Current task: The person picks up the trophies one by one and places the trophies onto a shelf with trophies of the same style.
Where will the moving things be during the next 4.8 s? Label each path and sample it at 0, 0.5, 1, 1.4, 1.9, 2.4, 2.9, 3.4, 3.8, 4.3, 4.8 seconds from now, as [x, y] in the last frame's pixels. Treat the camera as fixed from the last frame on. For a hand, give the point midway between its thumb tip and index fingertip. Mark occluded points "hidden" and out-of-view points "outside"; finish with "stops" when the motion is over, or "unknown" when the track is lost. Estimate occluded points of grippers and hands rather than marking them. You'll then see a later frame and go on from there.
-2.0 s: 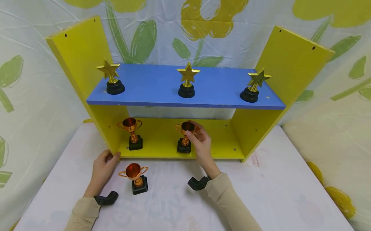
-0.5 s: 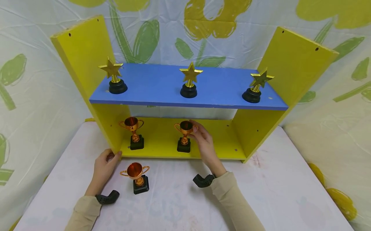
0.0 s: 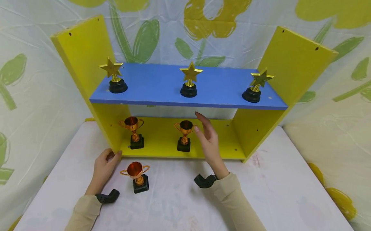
right hand: [202, 122] [192, 129] [171, 144] [162, 152] [147, 166] [144, 172] [143, 173] [143, 177] [143, 177] [145, 176] [146, 174]

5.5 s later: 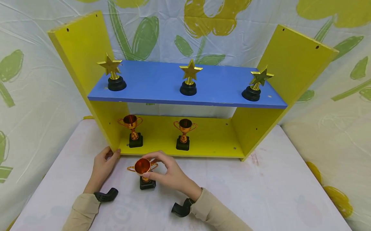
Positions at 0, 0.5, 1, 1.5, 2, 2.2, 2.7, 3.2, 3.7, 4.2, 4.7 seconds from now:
copper cup trophy with black base: [145, 174] [146, 172] [146, 174] [147, 172] [150, 168] [151, 166] [157, 159] [164, 154] [173, 147] [180, 144] [185, 141]
right hand: [150, 167] [152, 165] [151, 166] [152, 165] [155, 161] [157, 159] [165, 152] [173, 145] [183, 138] [191, 133] [197, 130]

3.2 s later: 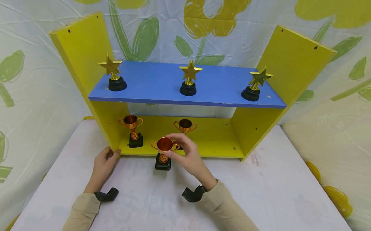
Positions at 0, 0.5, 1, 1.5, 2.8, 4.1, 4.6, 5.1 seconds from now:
copper cup trophy with black base: [164, 153] [173, 147] [180, 144] [185, 141] [194, 138] [201, 135] [209, 133] [216, 131]
right hand: [173, 145] [183, 137] [191, 133] [197, 130] [207, 124] [216, 121] [224, 117] [232, 115]

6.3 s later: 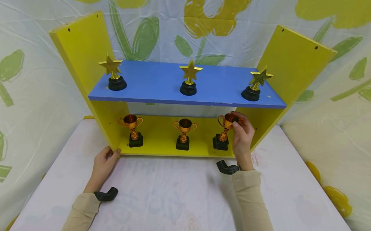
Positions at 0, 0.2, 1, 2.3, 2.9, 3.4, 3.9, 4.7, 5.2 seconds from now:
right hand: [240, 117] [241, 119] [240, 122] [238, 122] [241, 123] [242, 124] [243, 125] [247, 120] [247, 118]

